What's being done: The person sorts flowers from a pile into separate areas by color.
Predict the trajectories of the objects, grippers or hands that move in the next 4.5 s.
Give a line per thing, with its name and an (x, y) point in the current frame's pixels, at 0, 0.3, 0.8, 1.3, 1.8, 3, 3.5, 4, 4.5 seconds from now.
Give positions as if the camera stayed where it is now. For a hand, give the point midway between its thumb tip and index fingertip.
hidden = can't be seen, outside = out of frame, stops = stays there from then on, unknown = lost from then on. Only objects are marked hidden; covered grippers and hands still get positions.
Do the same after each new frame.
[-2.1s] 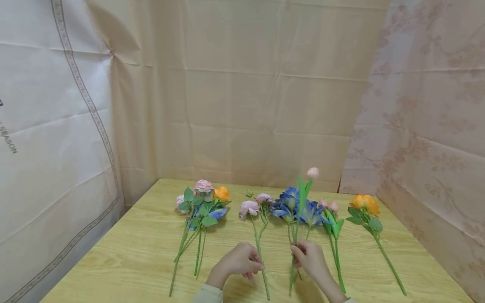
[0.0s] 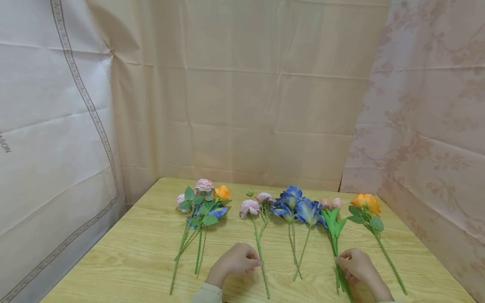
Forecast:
orange rose with leaves: (207, 215) (207, 215) (207, 215) (204, 215) (201, 199) (249, 204) (272, 215) (289, 211) (318, 205)
left hand: (259, 264) (234, 237) (200, 233) (194, 235) (201, 224) (261, 241) (288, 259) (292, 262) (291, 272)
right hand: (337, 262) (337, 260) (334, 260) (334, 261) (333, 261) (309, 256) (283, 264) (295, 256) (326, 242)

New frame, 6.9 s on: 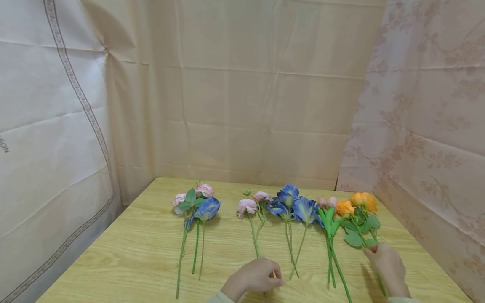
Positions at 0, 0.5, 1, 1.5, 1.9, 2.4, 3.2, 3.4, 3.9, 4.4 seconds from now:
blue iris: (205, 215) (205, 215) (205, 215) (205, 215) (205, 215) (205, 211) (212, 193) (217, 191) (233, 189) (254, 193)
left hand: (284, 284) (260, 257) (226, 236) (206, 242) (202, 248) (203, 247) (217, 234) (222, 233) (239, 235) (255, 242)
right hand: (365, 252) (359, 251) (355, 250) (352, 249) (350, 250) (349, 250) (344, 248) (341, 248) (325, 249) (309, 251)

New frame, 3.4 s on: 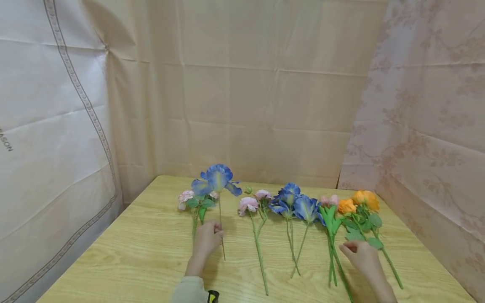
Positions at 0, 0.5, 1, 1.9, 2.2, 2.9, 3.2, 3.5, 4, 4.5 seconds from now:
blue iris: (218, 189) (234, 188) (255, 192) (279, 201) (280, 202) (301, 175) (299, 181) (298, 187) (297, 193) (296, 193)
left hand: (224, 232) (240, 234) (256, 241) (279, 250) (280, 251) (281, 252) (280, 254) (280, 255) (280, 258) (278, 258)
right hand: (342, 246) (326, 248) (310, 250) (279, 263) (276, 266) (297, 231) (301, 233) (305, 238) (304, 243) (302, 242)

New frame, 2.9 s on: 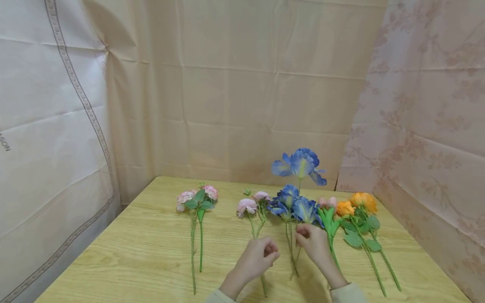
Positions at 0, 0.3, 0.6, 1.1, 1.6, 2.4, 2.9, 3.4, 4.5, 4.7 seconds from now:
blue iris: (300, 177) (298, 183) (297, 189) (296, 194) stops
pink two-bloom flower stem: (195, 210) (195, 210) (195, 210) (195, 210) (195, 210) (195, 210) (195, 210) (196, 209) (209, 187) (214, 186)
left hand: (280, 254) (279, 255) (279, 257) (279, 259) (277, 260) (214, 238) (196, 246) (192, 249) (212, 235) (218, 235)
right hand: (295, 233) (300, 234) (304, 239) (302, 245) (300, 243) (294, 245) (293, 247) (292, 249) (288, 251) (286, 251)

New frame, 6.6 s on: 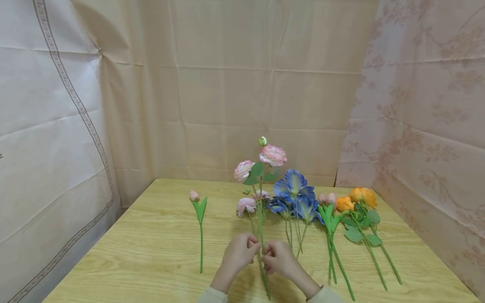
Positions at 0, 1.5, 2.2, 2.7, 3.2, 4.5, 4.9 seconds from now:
pink two-bloom flower stem: (261, 187) (259, 209) stops
pink tulip: (201, 221) (201, 221) (201, 221) (201, 221) (201, 221) (198, 220) (212, 210)
left hand: (261, 245) (260, 253) (229, 241) (204, 246) (200, 250) (201, 244) (213, 243)

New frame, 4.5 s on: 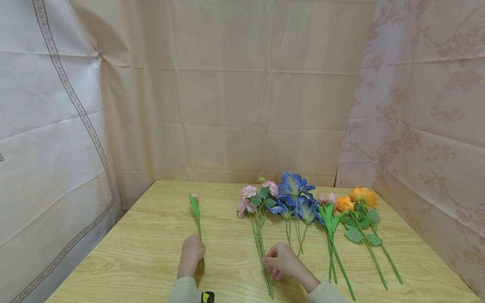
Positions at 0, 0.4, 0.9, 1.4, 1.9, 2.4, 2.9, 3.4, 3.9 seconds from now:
pink tulip: (198, 221) (212, 210) (233, 206) (251, 209) (257, 208) (258, 206) (266, 204) (290, 208) hidden
left hand: (202, 245) (214, 244) (236, 244) (253, 250) (259, 252) (262, 252) (266, 251) (266, 254) unknown
right hand: (263, 263) (263, 262) (262, 256) (259, 254) (257, 256) (259, 255) (267, 255) (290, 255) unknown

